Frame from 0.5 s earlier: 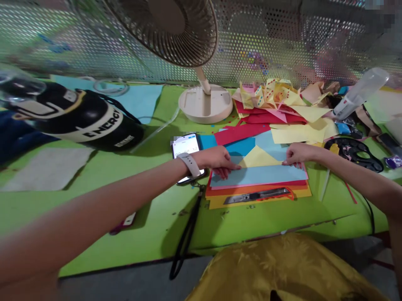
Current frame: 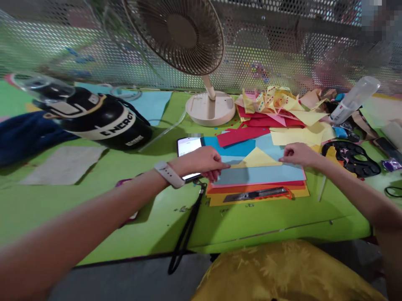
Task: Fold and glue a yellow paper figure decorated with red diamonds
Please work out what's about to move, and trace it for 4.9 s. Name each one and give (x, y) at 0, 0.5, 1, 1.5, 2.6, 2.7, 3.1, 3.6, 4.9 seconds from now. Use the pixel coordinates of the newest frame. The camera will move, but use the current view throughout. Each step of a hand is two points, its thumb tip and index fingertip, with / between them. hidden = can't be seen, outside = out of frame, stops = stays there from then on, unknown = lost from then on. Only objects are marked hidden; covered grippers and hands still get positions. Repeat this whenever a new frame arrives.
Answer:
folded yellow paper figure: (258, 159) (254, 151) (256, 157) (255, 165) (256, 167) (256, 167) (254, 166) stops
left hand: (238, 171)/(219, 176) (258, 158)/(252, 168) (256, 161)/(254, 166) (257, 163)/(253, 171) (250, 166)/(264, 166) (249, 167)/(264, 166) (262, 172)/(268, 175) (247, 159)/(256, 162) (257, 167)/(258, 167)
right hand: (278, 163)/(284, 161) (262, 165)/(270, 167) (268, 180)/(255, 177) (265, 187)/(252, 186) (258, 174)/(251, 155) (259, 174)/(250, 155) (257, 175)/(249, 157) (262, 162)/(266, 149) (260, 165)/(265, 163)

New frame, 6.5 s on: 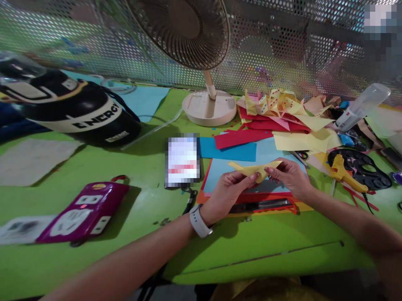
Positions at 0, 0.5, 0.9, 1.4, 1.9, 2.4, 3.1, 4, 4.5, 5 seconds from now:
folded yellow paper figure: (258, 171) (258, 169) (258, 169) (257, 169) (256, 171) (256, 172) (253, 169) (248, 175) (249, 172) (251, 176)
flat pale yellow paper strip: (292, 142) (292, 142) (292, 142) (292, 142) (292, 142) (292, 142) (292, 142) (292, 142) (291, 136) (282, 145)
left hand: (259, 177)/(259, 178) (258, 174)/(256, 179) (260, 176)/(257, 180) (259, 174)/(255, 180) (261, 178)/(260, 177) (268, 185)/(262, 193) (262, 184)/(260, 182) (250, 176)/(243, 175) (252, 166)/(245, 171) (253, 167)/(245, 177)
right hand: (264, 170)/(269, 173) (276, 156)/(274, 174) (255, 179)/(262, 188) (254, 183)/(262, 191) (261, 175)/(269, 186) (265, 172)/(273, 189) (270, 169)/(269, 180) (267, 184)/(265, 168) (297, 139)/(293, 141) (304, 156)/(301, 149)

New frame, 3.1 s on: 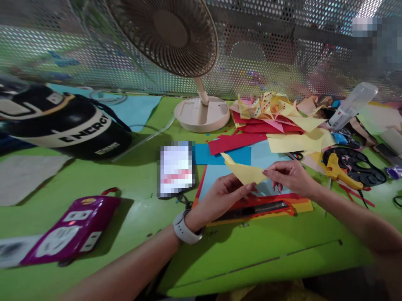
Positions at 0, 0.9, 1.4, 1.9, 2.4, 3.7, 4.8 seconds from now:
folded yellow paper figure: (247, 173) (243, 179) (244, 176) (246, 180) (249, 169) (245, 165) hidden
small black scissors: (296, 156) (296, 156) (296, 156) (296, 153) (307, 154) (283, 184) (285, 184)
flat pale yellow paper strip: (286, 143) (286, 143) (285, 137) (276, 146) stops
left hand: (256, 187)/(255, 185) (245, 180)/(238, 179) (246, 169)/(240, 175) (247, 171)/(241, 181) (247, 169)/(243, 168) (241, 168)/(237, 172) unknown
right hand: (263, 172)/(264, 183) (262, 186)/(260, 170) (292, 140)/(288, 142) (299, 156)/(296, 149) (311, 160)/(311, 157) (285, 196)/(292, 194) (284, 193)/(291, 194)

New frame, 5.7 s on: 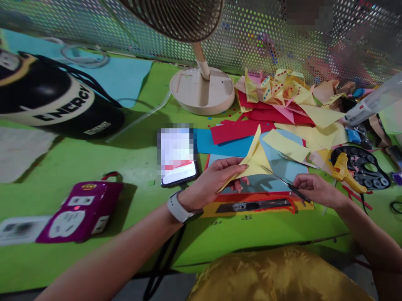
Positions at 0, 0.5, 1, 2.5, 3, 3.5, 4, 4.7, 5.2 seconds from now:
folded yellow paper figure: (256, 161) (258, 163) (259, 164) (254, 159) (258, 162) (262, 170) (257, 175) stops
small black scissors: (292, 187) (290, 187) (291, 187) (302, 183) (306, 155) stops
left hand: (250, 167)/(248, 168) (253, 170)/(250, 173) (255, 172)/(252, 176) (253, 167)/(247, 167) (257, 172)/(252, 164) (259, 180)/(259, 171) (249, 171)/(252, 165) (246, 168)/(248, 167) (247, 168)/(247, 168)
right hand: (289, 193)/(294, 194) (289, 193)/(295, 193) (288, 196)/(295, 193) (300, 187)/(305, 187) (306, 158)/(310, 158) (287, 177)/(270, 176) (272, 175)/(270, 176) (264, 171)/(268, 175) (265, 170)/(268, 173)

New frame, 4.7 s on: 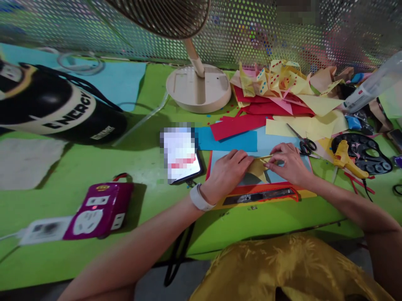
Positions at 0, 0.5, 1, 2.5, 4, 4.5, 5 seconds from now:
left hand: (248, 162)/(250, 161) (249, 161)/(249, 162) (250, 166)/(254, 164) (261, 183)/(260, 175) (264, 192)/(258, 180) (265, 190)/(257, 182) (266, 190)/(261, 177)
right hand: (266, 164)/(270, 167) (267, 162)/(270, 165) (267, 161)/(268, 166) (271, 184)/(266, 166) (270, 186)/(266, 167) (268, 171)/(276, 177) (273, 170)/(284, 175)

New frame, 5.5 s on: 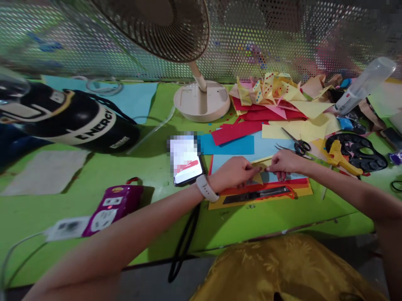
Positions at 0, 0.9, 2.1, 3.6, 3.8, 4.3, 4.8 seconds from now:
left hand: (265, 169)/(246, 184) (241, 172)/(250, 164) (239, 168)/(245, 164) (251, 180)/(256, 171) (249, 174)/(254, 171) (244, 172)/(253, 170) (245, 174)/(254, 170)
right hand: (263, 172)/(275, 174) (265, 170)/(275, 172) (257, 173)/(253, 172) (264, 165)/(266, 166) stops

